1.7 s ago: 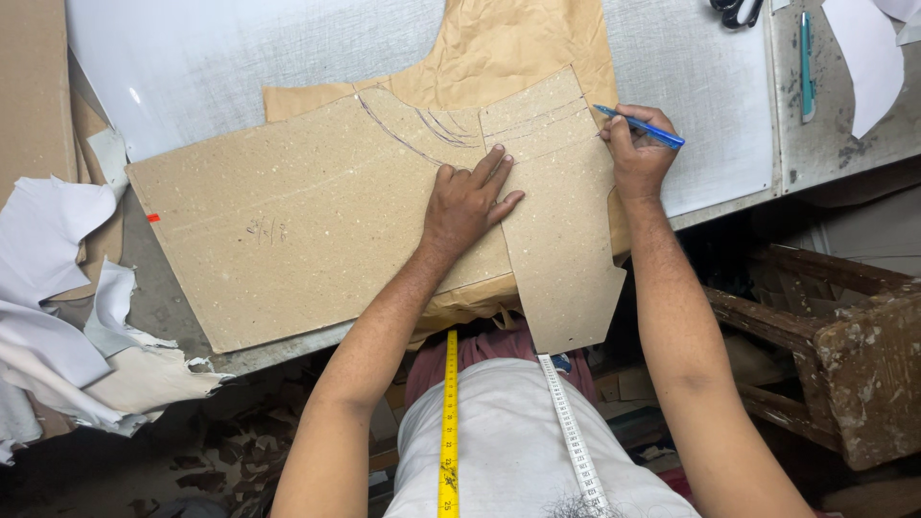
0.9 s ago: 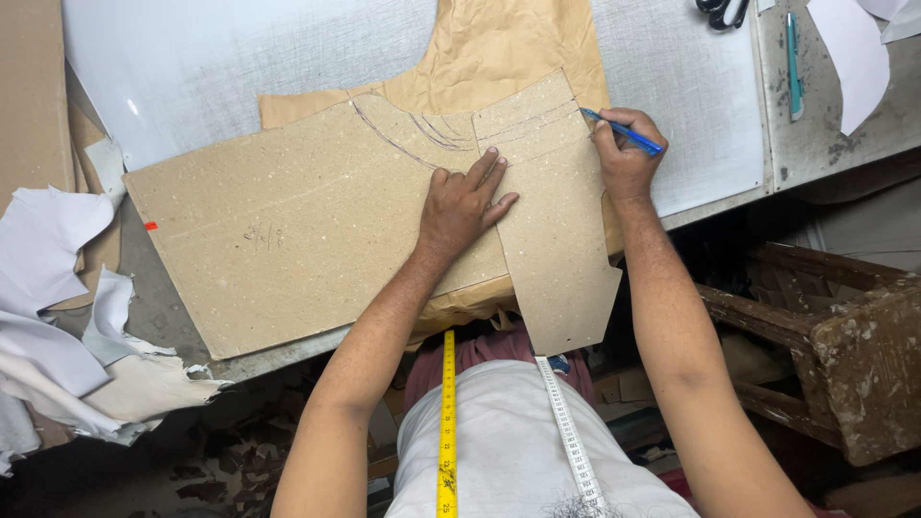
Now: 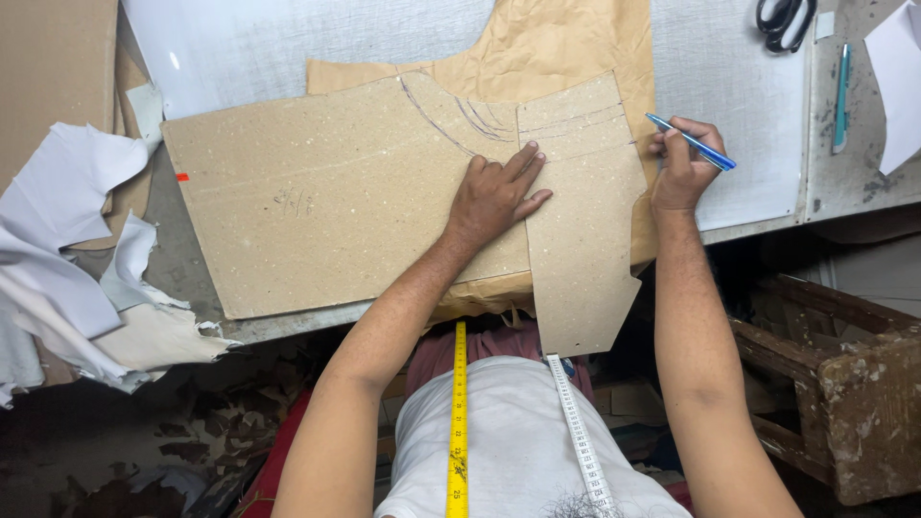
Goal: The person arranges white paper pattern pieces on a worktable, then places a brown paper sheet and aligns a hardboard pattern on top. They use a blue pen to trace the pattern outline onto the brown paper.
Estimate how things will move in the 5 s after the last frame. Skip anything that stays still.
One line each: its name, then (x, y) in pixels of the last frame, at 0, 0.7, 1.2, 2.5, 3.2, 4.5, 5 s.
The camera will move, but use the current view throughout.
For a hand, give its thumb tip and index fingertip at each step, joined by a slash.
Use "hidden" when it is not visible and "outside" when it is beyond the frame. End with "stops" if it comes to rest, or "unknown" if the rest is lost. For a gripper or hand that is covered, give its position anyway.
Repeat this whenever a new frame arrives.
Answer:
blue ballpoint pen: (692, 141) (531, 102) (474, 32) (660, 339) (577, 104) (553, 61) (668, 332)
left hand: (546, 195)/(536, 158) (539, 198)/(530, 162) (544, 196)/(529, 179) (550, 201)/(550, 169) (562, 202)/(563, 171) stops
right hand: (674, 131)/(678, 124) (506, 101)/(506, 91) (451, 38)/(449, 32) (648, 316)/(637, 305) (562, 92)/(549, 83) (529, 60)/(523, 56) (659, 308)/(663, 302)

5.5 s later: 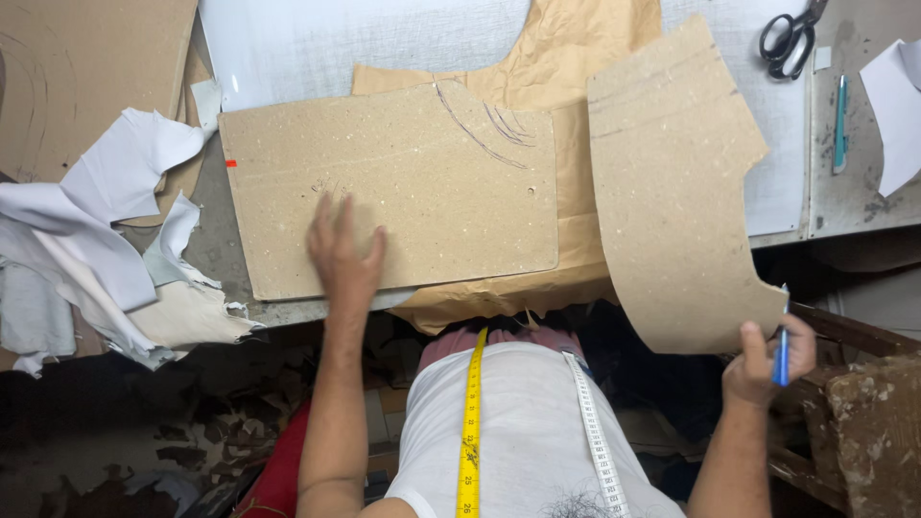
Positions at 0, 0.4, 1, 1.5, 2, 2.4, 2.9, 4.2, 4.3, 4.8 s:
blue ballpoint pen: (783, 340) (560, 209) (551, 214) (615, 234) (615, 267) (608, 277) (610, 275) (542, 196) (542, 197) (552, 193)
small narrow hardboard pattern piece: (676, 199) (427, 254) (437, 268) (432, 260) (423, 262) (440, 256) (432, 259) (409, 270) stops
left hand: (385, 232)/(350, 193) (279, 308)/(248, 295) (307, 299)/(259, 292) (315, 274)/(267, 249) (311, 286)/(259, 265) (337, 281)/(291, 263) (285, 277)/(271, 260) (303, 272)/(250, 265) stops
right hand: (749, 334)/(763, 326) (528, 224)/(533, 201) (524, 231)/(530, 209) (606, 215)/(592, 208) (597, 258)/(598, 242) (587, 274)/(596, 254) (580, 277)/(599, 251) (527, 190)/(526, 181) (527, 189)/(526, 180) (538, 186)/(537, 177)

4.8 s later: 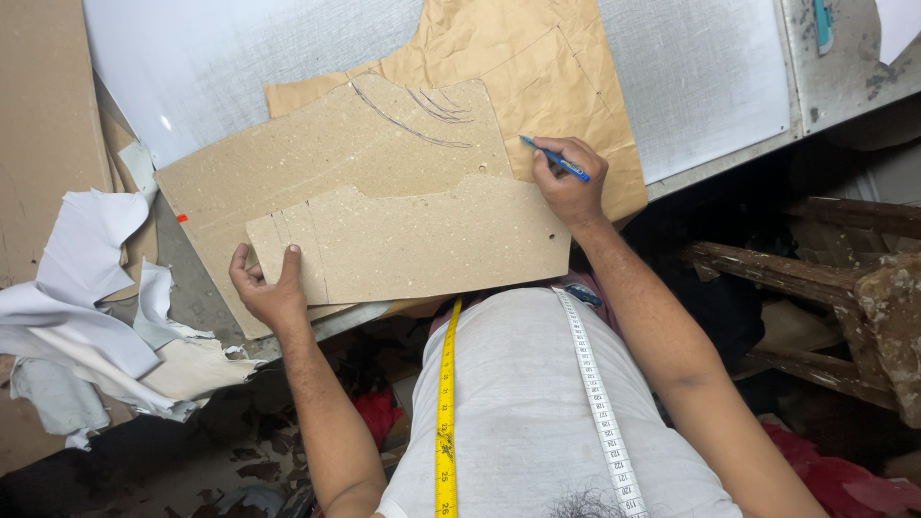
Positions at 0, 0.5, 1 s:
blue ballpoint pen: (555, 160) (626, 119) (616, 180)
small narrow hardboard pattern piece: (409, 243) (407, 240) (424, 230)
left hand: (295, 252)/(240, 248) (289, 251)/(236, 247) (294, 216)/(256, 199)
right hand: (539, 152)/(538, 142) (608, 110)/(610, 102) (604, 170)/(598, 149)

